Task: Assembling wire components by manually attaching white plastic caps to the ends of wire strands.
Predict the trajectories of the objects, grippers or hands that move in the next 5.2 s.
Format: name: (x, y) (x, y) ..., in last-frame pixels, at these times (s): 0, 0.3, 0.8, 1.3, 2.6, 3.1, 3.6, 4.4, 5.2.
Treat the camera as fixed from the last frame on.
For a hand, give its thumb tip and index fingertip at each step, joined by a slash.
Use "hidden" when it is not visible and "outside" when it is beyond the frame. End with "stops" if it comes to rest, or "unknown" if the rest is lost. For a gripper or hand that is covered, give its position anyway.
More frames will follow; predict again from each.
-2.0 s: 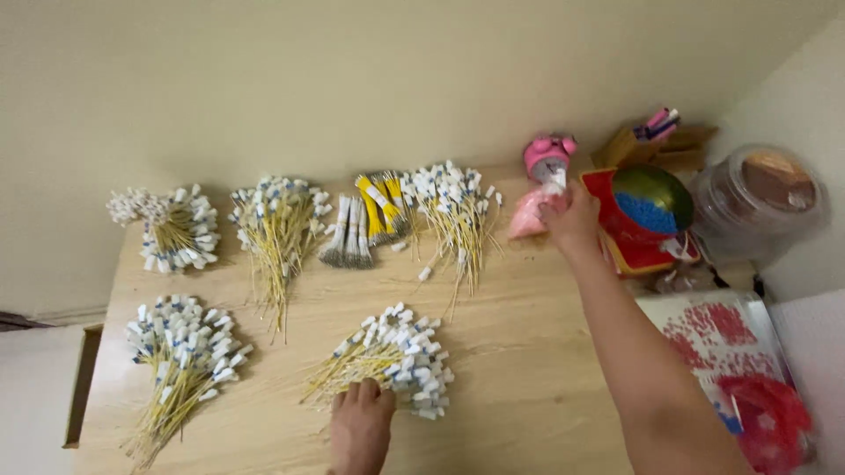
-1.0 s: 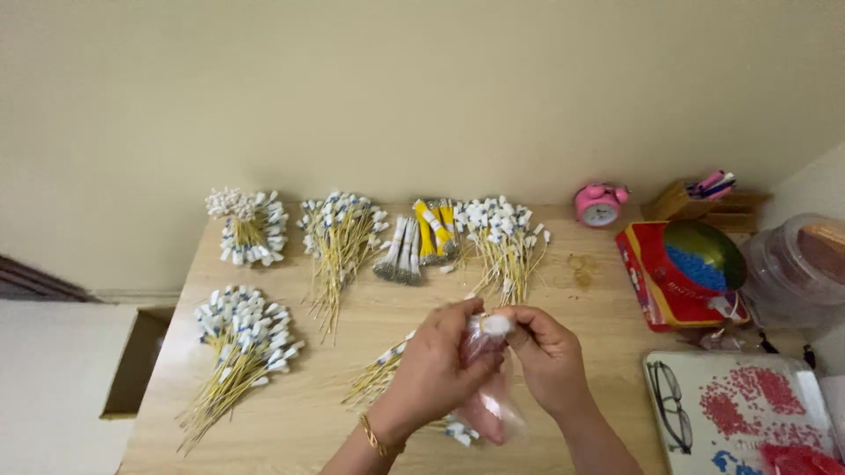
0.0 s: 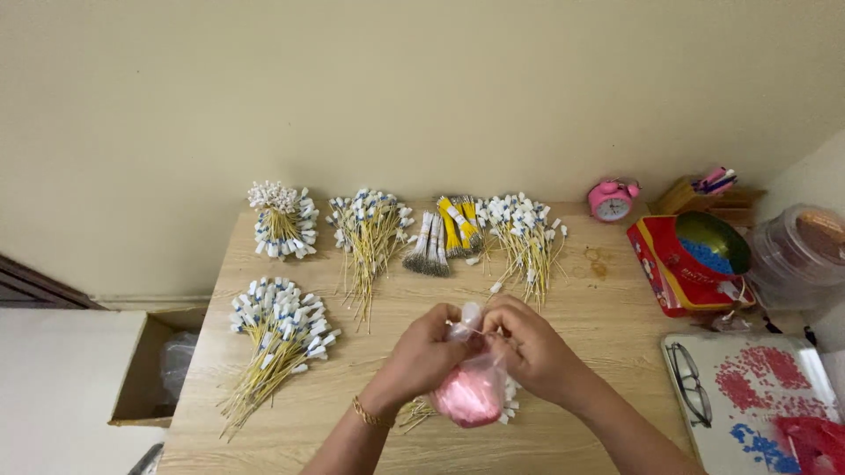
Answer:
clear plastic bag with white label: (471, 373) (457, 358) (443, 339) (485, 335) (496, 357) (484, 346) (492, 333) (435, 341) (465, 310)
pink printed bag of small parts: (469, 395) (451, 376) (452, 354) (499, 349) (502, 374) (492, 365) (496, 364) (427, 374) (448, 346)
left hand: (468, 344)/(472, 328) (455, 330)/(459, 308) (434, 314)/(424, 296) (412, 301)/(413, 286) (504, 324)/(501, 292) (492, 322)/(460, 272) (510, 309)/(513, 301) (433, 296)/(447, 306) (438, 283)/(445, 312)
right hand: (493, 333)/(491, 342) (493, 339)/(489, 344) (492, 312)/(487, 250) (544, 308)/(538, 295) (559, 267)/(555, 282) (613, 279)/(626, 280) (500, 335)/(486, 319) (519, 303)/(509, 292) (468, 366)/(461, 354)

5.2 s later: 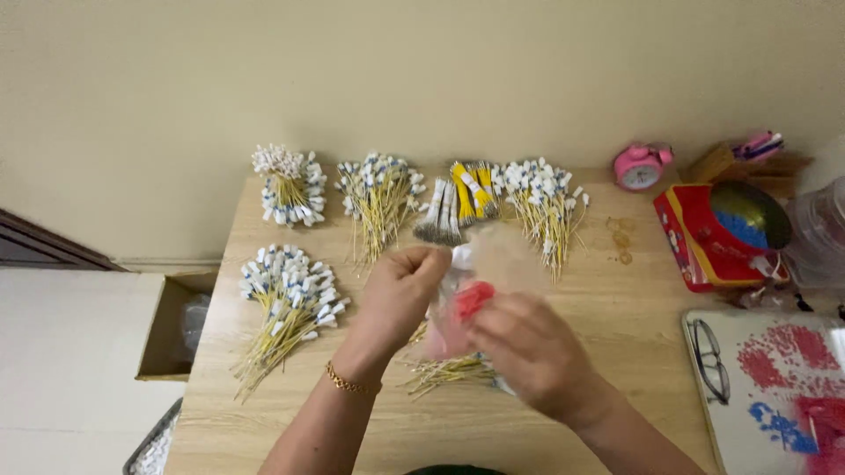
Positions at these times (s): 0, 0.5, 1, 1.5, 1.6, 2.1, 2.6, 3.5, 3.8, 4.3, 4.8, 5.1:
clear plastic bag with white label: (475, 284) (506, 317) (499, 306) (527, 289) (519, 293) (513, 275) (518, 321) (534, 315) (537, 329) (537, 329) (522, 328) (542, 313)
pink printed bag of small parts: (457, 321) (471, 320) (482, 319) (500, 313) (493, 315) (616, 294) (630, 279) (633, 267) (598, 274) (481, 296) (462, 278) (417, 275)
left hand: (448, 255)/(455, 285) (486, 276)/(498, 283) (455, 272)/(472, 280) (456, 302)/(467, 297) (455, 298)/(467, 294) (452, 287)/(465, 279) (460, 294)/(470, 288) (461, 308)/(462, 300) (473, 334)/(457, 278) (458, 328)/(433, 277) (465, 309)/(463, 296) (425, 308)/(419, 291)
right hand: (477, 342)/(470, 330) (483, 327)/(460, 314) (481, 293)/(477, 309) (503, 304)/(498, 287) (514, 304)/(494, 292) (739, 296)/(753, 281) (738, 280)/(762, 262) (690, 284)/(712, 270) (632, 291)/(644, 275) (516, 312)/(513, 308) (491, 356)/(523, 371) (579, 321)/(579, 308)

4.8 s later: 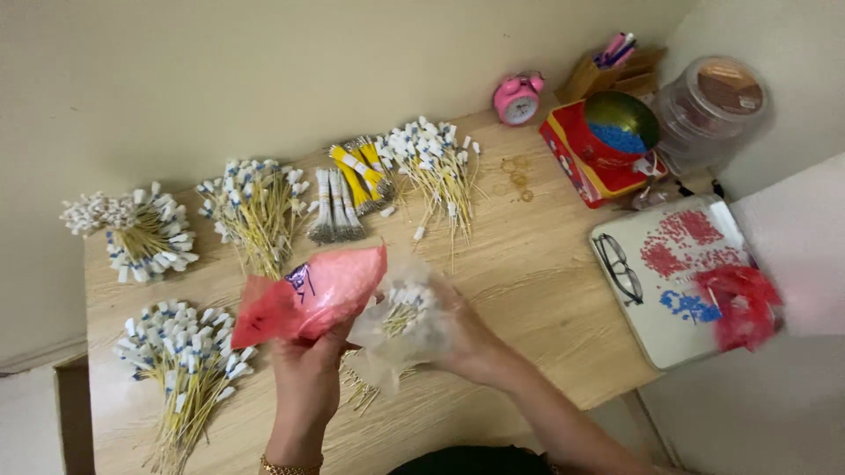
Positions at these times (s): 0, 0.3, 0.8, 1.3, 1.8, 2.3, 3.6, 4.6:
clear plastic bag with white label: (403, 323) (435, 288) (542, 193) (533, 237) (573, 234) (711, 259) (787, 242) (807, 238)
pink printed bag of small parts: (314, 298) (266, 311) (285, 417) (291, 442) stops
left hand: (346, 319)/(340, 305) (299, 335)/(287, 320) (284, 448)/(250, 422) (466, 383)/(403, 291) (566, 318)/(573, 308) (590, 340)/(576, 294) (438, 378)/(438, 358) (742, 276)/(749, 284)
right hand: (389, 357)/(427, 357) (477, 280)/(474, 267) (582, 217)/(591, 221) (569, 252)/(566, 245) (648, 322)/(635, 291) (758, 309)/(756, 298) (837, 214)/(837, 204) (839, 249)/outside

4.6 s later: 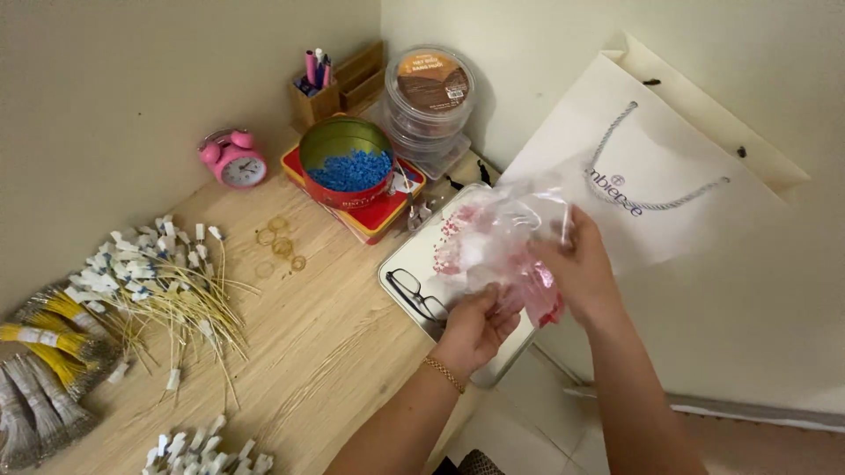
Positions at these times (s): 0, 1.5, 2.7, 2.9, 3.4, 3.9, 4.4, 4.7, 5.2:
clear plastic bag with white label: (508, 244) (520, 232) (484, 256) (391, 263) (68, 424) outside outside hidden hidden
left hand: (490, 283)/(498, 288) (478, 285)/(486, 298) (419, 299)/(421, 276) (333, 333)/(323, 313) outside outside outside outside outside
right hand: (534, 247)/(573, 212) (545, 252)/(541, 228) (574, 274)/(561, 247) (487, 256)/(484, 242) (200, 405)/(187, 396) outside outside outside outside

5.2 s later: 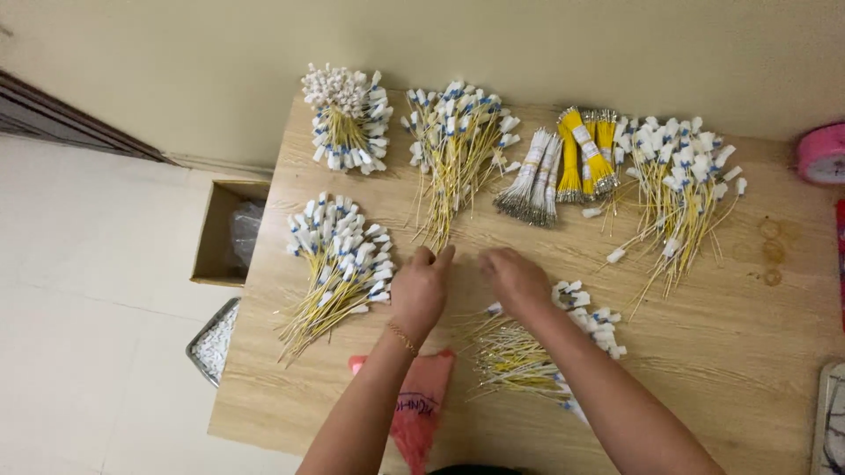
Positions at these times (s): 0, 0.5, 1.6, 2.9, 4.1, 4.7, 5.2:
left hand: (445, 268)/(450, 254) (431, 262)/(433, 247) (440, 289)/(447, 264) (463, 290)/(456, 289) (483, 292)/(465, 300) (457, 299)/(455, 290) (469, 301)/(465, 298)
right hand: (488, 273)/(483, 263) (496, 220)/(496, 225) (462, 252)/(452, 241) (484, 270)/(493, 268) outside outside/(811, 464) outside/(726, 467)

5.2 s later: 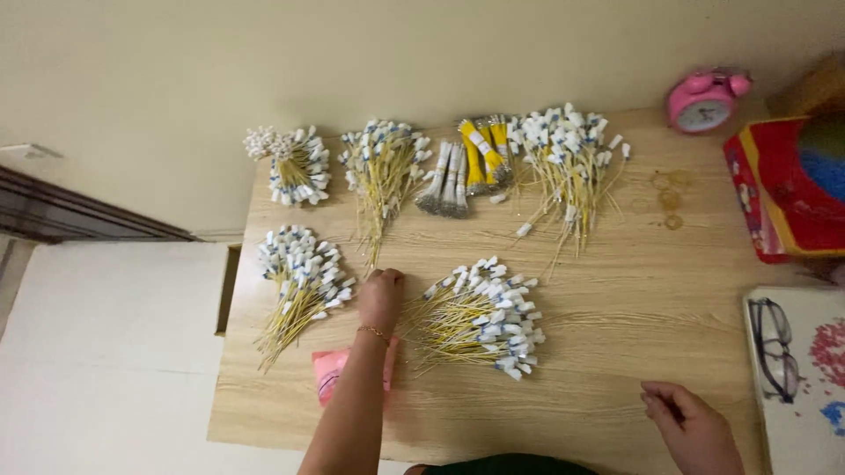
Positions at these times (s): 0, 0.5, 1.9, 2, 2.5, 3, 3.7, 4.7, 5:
pink printed bag of small parts: (337, 372) (337, 372) (337, 372) (337, 372) (337, 372) (326, 367) (337, 364) (385, 303) (389, 309)
pile of yellow wires with white caps: (478, 318) (478, 318) (478, 318) (478, 318) (478, 318) (478, 318) (455, 305) (459, 345) (459, 345)
left hand: (399, 278)/(398, 278) (395, 270)/(392, 273) (759, 333)/(754, 329) (805, 334)/(797, 333) (721, 368)/(711, 366) (340, 397)/(339, 382) (328, 401)/(307, 362) (325, 320)/(342, 301) (323, 305)/(338, 290)
right hand: (650, 407)/(648, 392) (639, 406)/(636, 394) (686, 428)/(677, 415) (693, 433)/(686, 422) (680, 418)/(670, 400) (497, 333)/(495, 304) (408, 327)/(418, 282) (402, 335)/(397, 273) (394, 315)/(387, 303)

